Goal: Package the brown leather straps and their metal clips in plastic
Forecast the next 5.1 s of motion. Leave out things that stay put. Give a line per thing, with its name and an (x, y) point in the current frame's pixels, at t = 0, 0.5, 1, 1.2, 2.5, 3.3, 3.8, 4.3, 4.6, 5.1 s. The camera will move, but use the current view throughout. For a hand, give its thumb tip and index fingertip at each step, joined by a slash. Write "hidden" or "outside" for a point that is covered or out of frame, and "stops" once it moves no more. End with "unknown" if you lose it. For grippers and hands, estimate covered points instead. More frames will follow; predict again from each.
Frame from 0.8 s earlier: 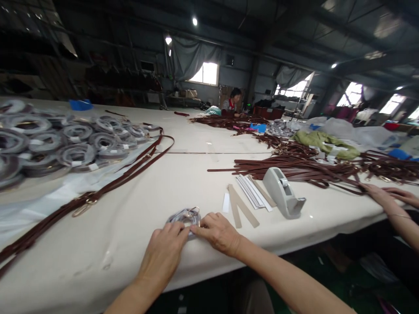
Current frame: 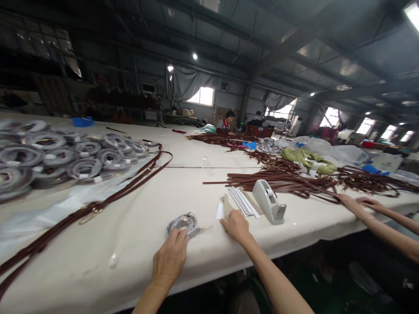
coiled strap in plastic sleeve: (183, 225) (185, 224) (184, 224) (184, 223) (208, 263) (221, 275) (210, 302) (210, 313) outside outside
tan and white paper strip: (227, 207) (221, 208) (236, 232) (240, 238) (193, 250) (200, 251) (208, 268) (217, 279) outside outside
left hand: (185, 234)/(187, 232) (184, 236)/(187, 230) (184, 235)/(187, 229) (184, 234)/(189, 228) (201, 272)/(202, 276) (208, 283)/(206, 297) (210, 297)/(212, 313) outside outside (205, 310)/outside
right hand: (224, 219)/(229, 216) (224, 216)/(227, 219) (238, 247)/(236, 258) (242, 259)/(235, 269) (214, 281)/(217, 300) (227, 292)/(214, 292) (216, 302)/(219, 307) outside/(211, 306) outside outside/(199, 312)

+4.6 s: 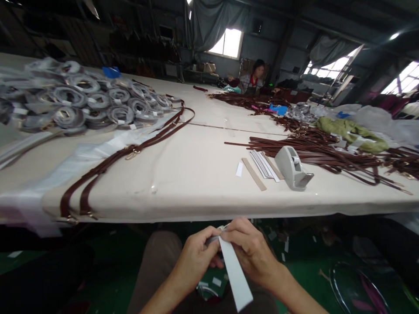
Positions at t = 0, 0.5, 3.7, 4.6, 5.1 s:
coiled strap in plastic sleeve: (216, 237) (217, 239) hidden (228, 211) (225, 216)
tan and white paper strip: (234, 272) (227, 277) hidden (222, 217) (216, 225)
right hand: (226, 240)/(217, 244) (233, 242)/(217, 235) (289, 197)/(289, 206) (225, 217)/(225, 230) (215, 227)/(219, 239)

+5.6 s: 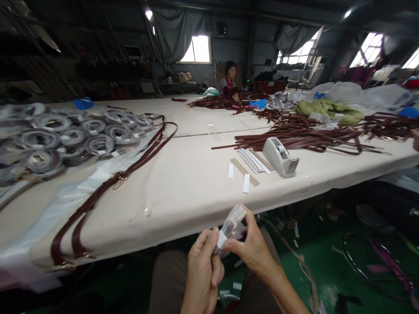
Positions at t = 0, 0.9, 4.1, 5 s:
coiled strap in plastic sleeve: (230, 229) (242, 251) hidden hidden
tan and white paper strip: (221, 240) (233, 238) hidden hidden
left hand: (220, 229)/(218, 247) (237, 242)/(239, 250) (197, 201)/(202, 195) (202, 195)/(203, 185)
right hand: (225, 243)/(234, 213) (239, 229)/(236, 233) (220, 187)/(222, 199) (242, 173)/(237, 172)

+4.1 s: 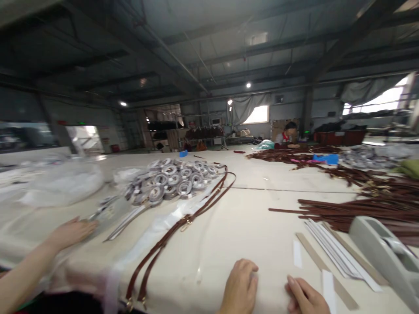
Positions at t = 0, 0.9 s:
left hand: (251, 277)/(257, 269) (257, 269)/(259, 253)
right hand: (285, 271)/(285, 292) (317, 258)/(309, 253)

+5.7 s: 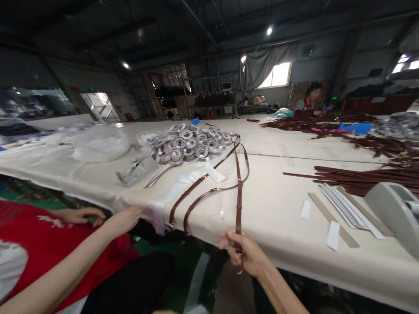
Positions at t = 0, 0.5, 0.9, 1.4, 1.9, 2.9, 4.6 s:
brown leather strap with clips: (240, 196) (239, 197) (238, 198) (235, 193) (240, 198) (250, 193) hidden
long translucent plastic sleeve: hidden (213, 229) (209, 256) (244, 287) (233, 255) (244, 244) (223, 242)

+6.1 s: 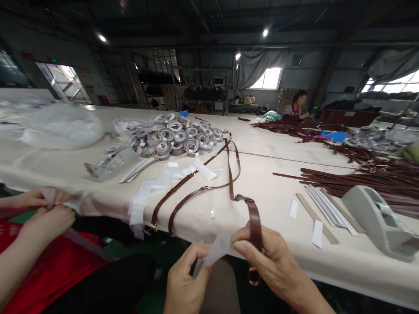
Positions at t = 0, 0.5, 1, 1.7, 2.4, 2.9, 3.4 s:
brown leather strap with clips: (244, 199) (263, 181) (237, 187) (232, 197) (227, 199) (222, 205) (226, 205)
long translucent plastic sleeve: (216, 251) (220, 254) (221, 260) (229, 259) (207, 287) (200, 300) outside
left hand: (214, 257)/(215, 262) (218, 263)/(217, 270) (225, 262)/(223, 270) (232, 262)/(238, 255) (214, 281)/(215, 282) unknown
right hand: (241, 243)/(237, 249) (264, 190)/(246, 206) (243, 205)/(224, 217) (242, 211)/(221, 220) (209, 213)/(186, 226) (215, 216)/(190, 239) (221, 214)/(214, 223)

